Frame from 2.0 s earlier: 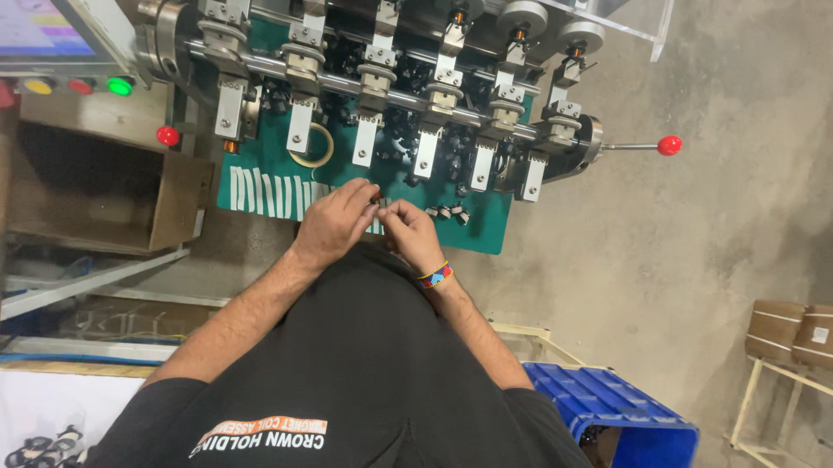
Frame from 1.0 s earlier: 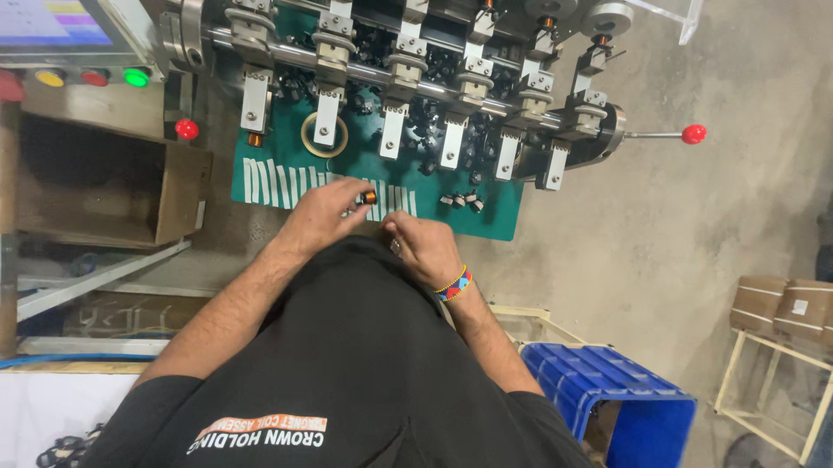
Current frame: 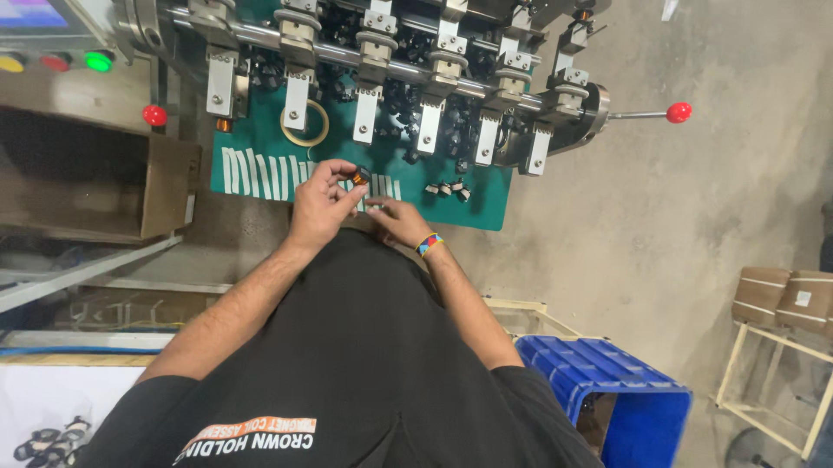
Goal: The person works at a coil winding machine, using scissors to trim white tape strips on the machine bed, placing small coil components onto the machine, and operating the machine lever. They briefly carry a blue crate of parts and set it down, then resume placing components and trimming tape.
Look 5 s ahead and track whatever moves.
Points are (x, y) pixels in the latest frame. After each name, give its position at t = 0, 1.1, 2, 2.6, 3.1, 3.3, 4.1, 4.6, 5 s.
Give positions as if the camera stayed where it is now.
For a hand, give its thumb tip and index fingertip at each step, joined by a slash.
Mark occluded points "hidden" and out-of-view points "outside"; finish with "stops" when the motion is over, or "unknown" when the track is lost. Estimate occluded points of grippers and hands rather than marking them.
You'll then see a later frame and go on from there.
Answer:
small copper coil on black bobbin: (361, 177) (378, 198) (377, 203) (399, 210) (416, 193) (423, 187) stops
small copper coil on black bobbin: (223, 125) (223, 125) (223, 125) (223, 125) (223, 125) (223, 125) (231, 166) (318, 152) (378, 200)
white tape strip: (397, 190) (385, 221) (376, 202) hidden hidden hidden hidden hidden hidden
left hand: (363, 189)/(354, 169) (375, 209)/(381, 182) (365, 207)/(382, 185) (380, 210)/(373, 176) (260, 101)/(262, 101) (291, 157)/(295, 153) (221, 187)/(221, 159) (317, 165)/(318, 144) (371, 209)/(377, 186)
right hand: (364, 208)/(362, 198) (383, 202)/(384, 179) (390, 202)/(392, 190) (391, 219)/(396, 202) (387, 196)/(390, 175) (346, 199)/(348, 182) (262, 153)/(259, 187) (343, 189)/(335, 208) (389, 177)/(387, 187)

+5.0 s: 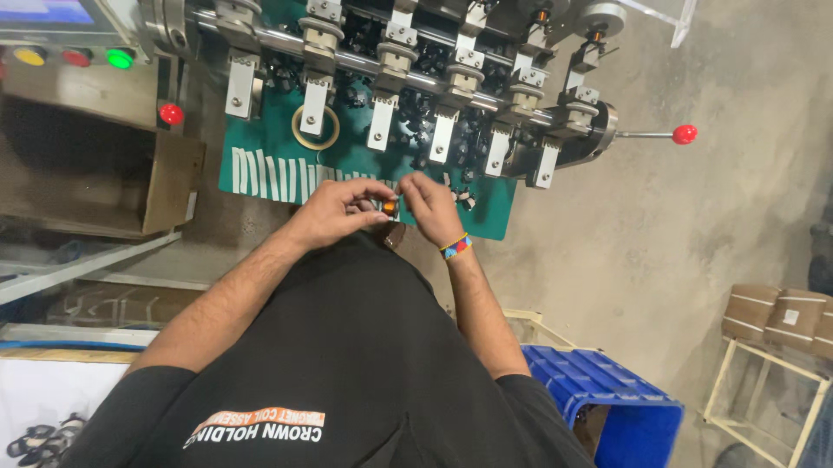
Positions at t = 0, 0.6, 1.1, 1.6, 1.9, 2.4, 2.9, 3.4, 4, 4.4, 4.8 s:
small copper coil on black bobbin: (389, 207) (397, 179) (333, 175) (335, 188) (379, 192) (390, 183) (387, 197) (365, 195) (439, 219) (454, 199) (454, 199)
white tape strip: (374, 189) (374, 189) (374, 189) (374, 192) (376, 214) (404, 197) (388, 198) hidden hidden hidden hidden
left hand: (381, 216)/(388, 193) (398, 190)/(395, 170) (336, 183)/(324, 168) (336, 199)/(331, 172) (369, 209)/(382, 171) (393, 194)/(394, 176) (382, 213)/(392, 179) (367, 207)/(369, 160) (399, 216)/(388, 190) (415, 206)/(398, 166) (440, 179)/(453, 140)
right hand: (401, 184)/(397, 194) (403, 213)/(395, 231) (386, 196)/(393, 177) (370, 209)/(370, 204) (379, 198)/(381, 179) (415, 220)/(415, 219) (408, 191)/(409, 178) (376, 204)/(374, 191) (429, 216)/(439, 204) (442, 228)/(446, 217) (451, 271)/(454, 267)

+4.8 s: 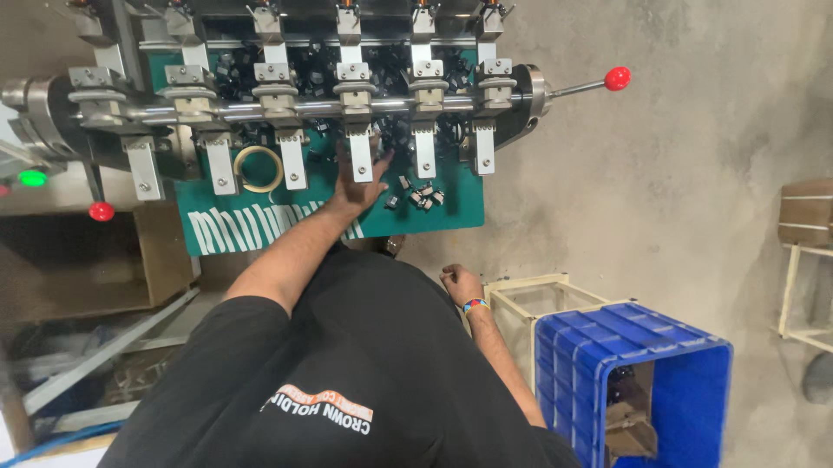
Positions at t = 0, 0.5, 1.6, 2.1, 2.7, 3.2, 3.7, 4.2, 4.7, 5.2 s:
handful of black bobbins: hidden hidden (292, 149) (289, 161) (251, 213) (240, 230) (347, 230) (424, 236) (406, 240) (398, 230)
empty black bobbin: hidden hidden hidden hidden hidden hidden (369, 202) (464, 207) (481, 185) (483, 179)
left hand: (393, 184)/(394, 140) (341, 180)/(340, 132) (329, 162)/(331, 143) (318, 154)/(310, 140) (236, 167)/(282, 171) (240, 195)/(259, 192) (364, 197)/(374, 206) (439, 211)/(444, 215) (415, 221)/(414, 222) (414, 216)/(415, 207)
right hand: (437, 269)/(441, 263) (418, 290)/(419, 293) (393, 293)/(395, 299) (390, 293)/(394, 297) (316, 185)/(324, 162) (279, 172)/(289, 152) (368, 198)/(377, 190) (450, 204)/(452, 195) (468, 182)/(465, 177) (478, 179)/(470, 176)

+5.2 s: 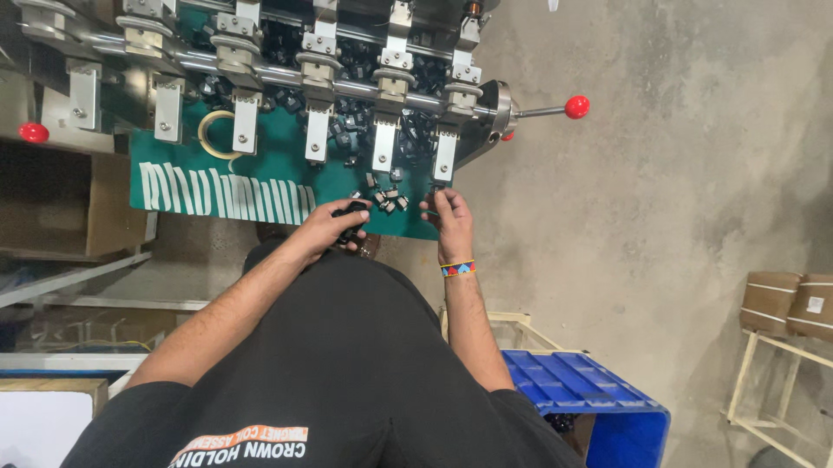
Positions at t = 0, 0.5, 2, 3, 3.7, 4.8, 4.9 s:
handful of black bobbins: (349, 224) (362, 214) (313, 208) (280, 232) (265, 219) (209, 210) (207, 208)
empty black bobbin: hidden hidden (338, 203) (319, 181) (317, 169) stops
left hand: (367, 212)/(373, 205) (377, 222)/(376, 196) (332, 214)/(333, 196) (296, 214)/(299, 207) (278, 213)/(283, 195) (231, 205)/(236, 193) (224, 202)/(229, 191)
right hand: (439, 189)/(433, 185) (437, 188)/(416, 191) (349, 194)/(330, 199) (320, 175)/(320, 172) (305, 176)/(293, 181) (243, 153)/(265, 152) (244, 154)/(265, 154)

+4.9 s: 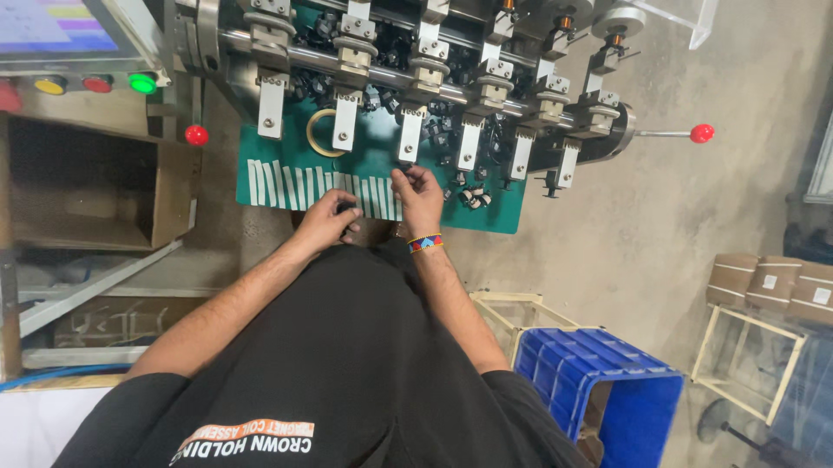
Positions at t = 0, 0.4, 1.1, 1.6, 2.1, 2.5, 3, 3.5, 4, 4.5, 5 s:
handful of black bobbins: (346, 209) (342, 219) (308, 206) hidden hidden hidden hidden hidden hidden hidden hidden
empty black bobbin: hidden hidden hidden (291, 198) (299, 202) (274, 146) stops
bunch of white-taped coils: (475, 196) (475, 196) (475, 196) (475, 196) (475, 196) (475, 196) (475, 196) (475, 196) (482, 190) (465, 188) (445, 191)
left hand: (366, 204)/(362, 193) (363, 200)/(349, 201) (318, 166)/(330, 170) (312, 193)/(313, 170) (297, 204)/(303, 164) (253, 198)/(243, 182) (255, 236)/(244, 227) (248, 255)/(250, 257) (295, 232)/(286, 241) (339, 242)/(328, 243) (356, 275)/(348, 278)
right hand: (392, 161)/(401, 159) (392, 160)/(400, 161) (337, 168)/(335, 161) (350, 150)/(339, 154) (295, 185)/(285, 186) (267, 141)/(267, 145) (261, 131)/(264, 139) (300, 219)/(314, 197) (440, 181)/(470, 154) (459, 185)/(482, 164) (445, 203)/(456, 165)

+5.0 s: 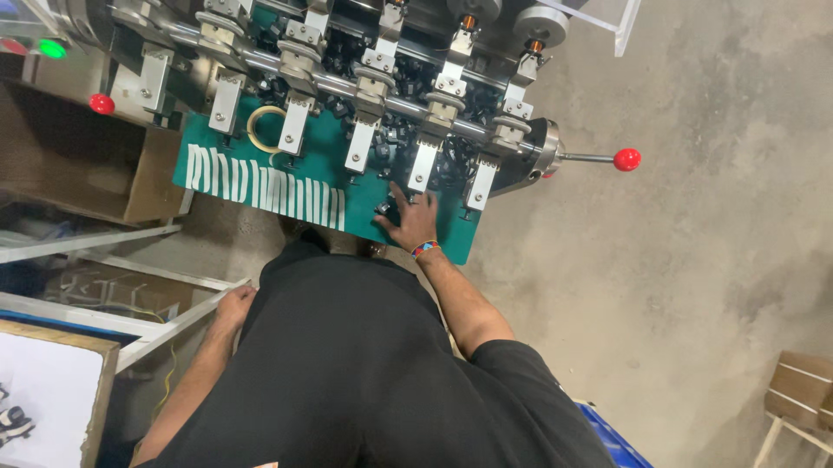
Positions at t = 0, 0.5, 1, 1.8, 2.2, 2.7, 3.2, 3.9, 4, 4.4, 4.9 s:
bunch of white-taped coils: (394, 208) (407, 205) (406, 200) (379, 193) (187, 255) (21, 384) (17, 395) hidden hidden hidden hidden
roll of masking tape: (269, 129) (269, 129) (269, 129) (269, 129) (269, 129) (269, 129) (269, 129) (269, 129) (269, 129) (271, 133) (284, 138)
left hand: (270, 275)/(267, 278) (274, 276)/(268, 276) (274, 276)/(270, 278) (227, 312)/(229, 317) (190, 353)/(198, 357) (162, 412)/(177, 416) (123, 347)/(134, 341) (265, 213)/(266, 209) (277, 197)/(272, 187) (274, 145)/(278, 140) (286, 157)/(295, 143)
right hand: (371, 215)/(390, 177) (387, 216)/(392, 194) (390, 216)/(389, 188) (344, 194)/(355, 178) (166, 281)/(151, 264) outside (197, 288)/(203, 261) (356, 330)/(363, 327) (365, 325)/(372, 323) (399, 334)/(398, 334) (392, 291)/(400, 287)

